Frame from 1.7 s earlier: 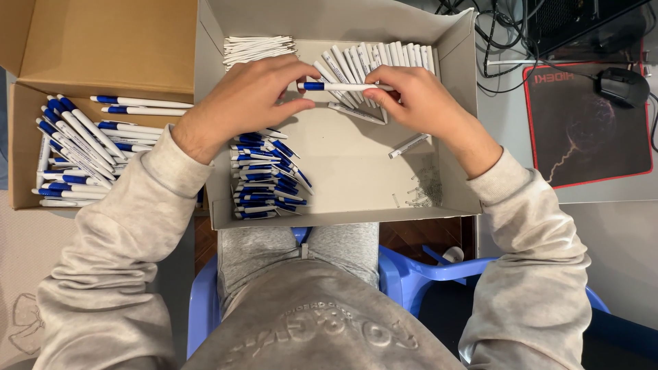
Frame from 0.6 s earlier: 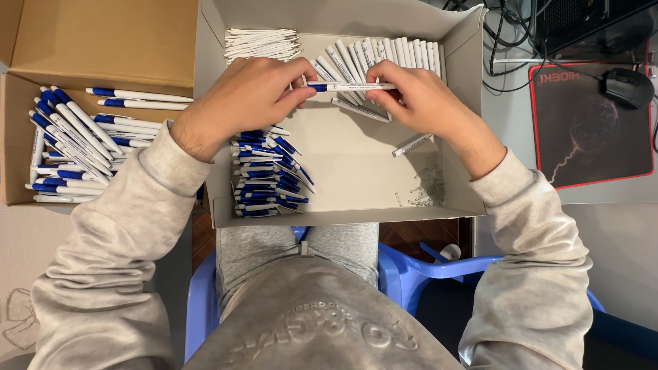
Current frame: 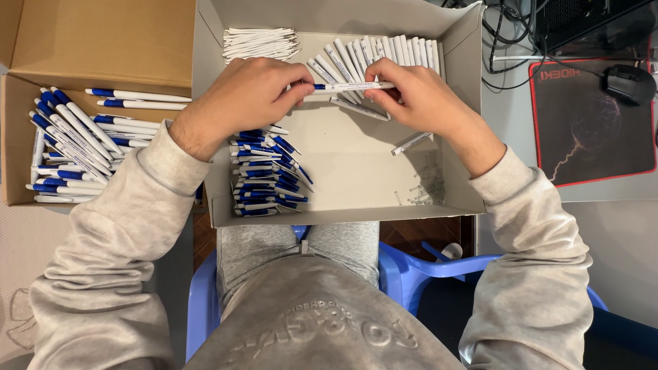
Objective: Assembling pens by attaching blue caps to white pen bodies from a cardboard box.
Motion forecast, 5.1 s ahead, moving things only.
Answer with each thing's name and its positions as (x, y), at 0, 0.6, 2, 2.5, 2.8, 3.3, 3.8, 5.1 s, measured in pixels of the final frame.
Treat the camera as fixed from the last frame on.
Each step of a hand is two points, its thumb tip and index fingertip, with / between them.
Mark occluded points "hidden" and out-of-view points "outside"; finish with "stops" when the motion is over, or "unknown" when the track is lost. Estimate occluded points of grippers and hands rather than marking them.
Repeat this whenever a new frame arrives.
blue pen cap with white clicker: (316, 87) (314, 96) (312, 95) (316, 96) (318, 94) (317, 97) (317, 99) (304, 80)
left hand: (308, 89)/(308, 87) (311, 107)/(311, 90) (309, 98)/(313, 92) (309, 104)/(312, 89) (306, 91)/(307, 96) (297, 96)/(293, 106) (312, 107)/(311, 95) (294, 80)/(295, 75)
right hand: (369, 94)/(372, 83) (369, 99)/(371, 88) (366, 98)/(358, 91) (367, 93)/(355, 88) (365, 98)/(360, 91) (364, 102)/(360, 94) stops

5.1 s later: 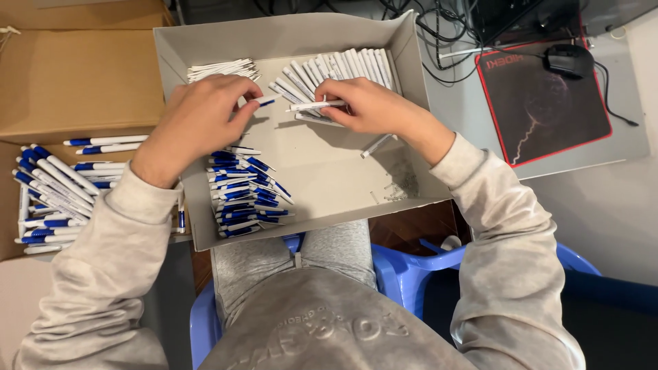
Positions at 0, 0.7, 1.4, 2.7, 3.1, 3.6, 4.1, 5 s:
white pen barrel: (320, 105) (322, 104) (322, 106) (321, 110) (320, 111) (328, 102) (332, 98) (334, 117)
blue pen cap with white clicker: (264, 101) (233, 136) stops
thin white ink refill: hidden hidden hidden (284, 132) (286, 136) (287, 130) (286, 126) (296, 122)
left hand: (252, 103)/(253, 98) (227, 140)/(235, 135) (228, 200)/(214, 199) (261, 137)/(271, 142) (279, 146)/(281, 149) (273, 143)/(274, 149) (268, 138)/(270, 145) (278, 135)/(277, 143)
right hand: (325, 111)/(322, 106) (326, 111)/(323, 106) (326, 112)/(323, 107) (322, 116)/(315, 107) (320, 119)/(321, 110) (326, 103)/(330, 99) (332, 92)/(337, 93) (326, 101)/(324, 103)

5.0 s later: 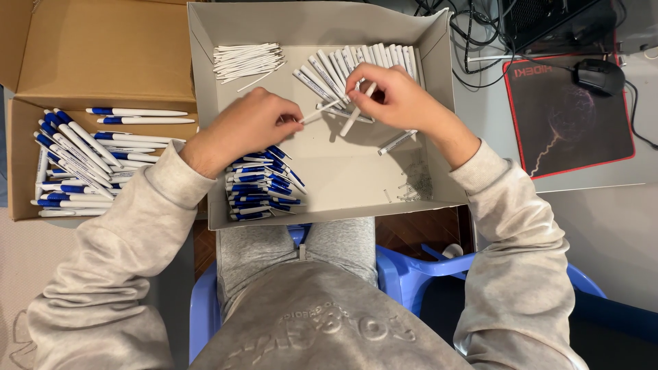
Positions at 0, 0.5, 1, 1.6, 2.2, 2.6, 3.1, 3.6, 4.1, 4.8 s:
white pen barrel: (357, 111) (357, 113) (421, 168) hidden hidden hidden hidden hidden hidden hidden
white pen with blue cap: (85, 137) (85, 137) (85, 137) (85, 137) (85, 137) (85, 137) (85, 137) (111, 130) (134, 124) (146, 99)
left hand: (298, 124)/(296, 132) (213, 61)/(229, 67) (243, 54)/(230, 60) (245, 52)/(231, 56) (245, 53)/(229, 58) (240, 39)/(233, 44) (114, 103)/(114, 102) (125, 139)/(132, 136) (123, 125)/(126, 117) (131, 99)/(126, 89)
right hand: (351, 94)/(349, 95) (350, 100)/(349, 106) (407, 155)/(417, 164) (405, 69)/(391, 70) (396, 77)/(390, 70) (388, 80)/(386, 66) (401, 81)/(394, 82) (404, 78)/(396, 82) (409, 122)/(401, 139) outside

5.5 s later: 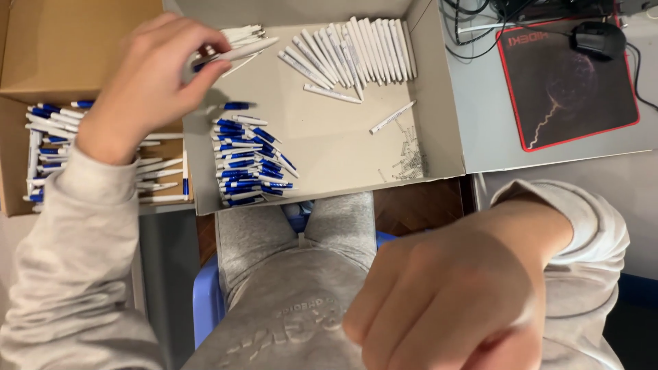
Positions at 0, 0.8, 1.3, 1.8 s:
white pen with blue cap: (236, 52) (293, 65) (299, 74) (302, 76)
left hand: (227, 64)/(221, 53) (282, 86)/(283, 64) (278, 87)/(268, 74) (280, 86)/(273, 81)
right hand: (423, 313)/(367, 300) (326, 60)/(328, 71) (326, 69)/(331, 86) (327, 72)/(332, 85)

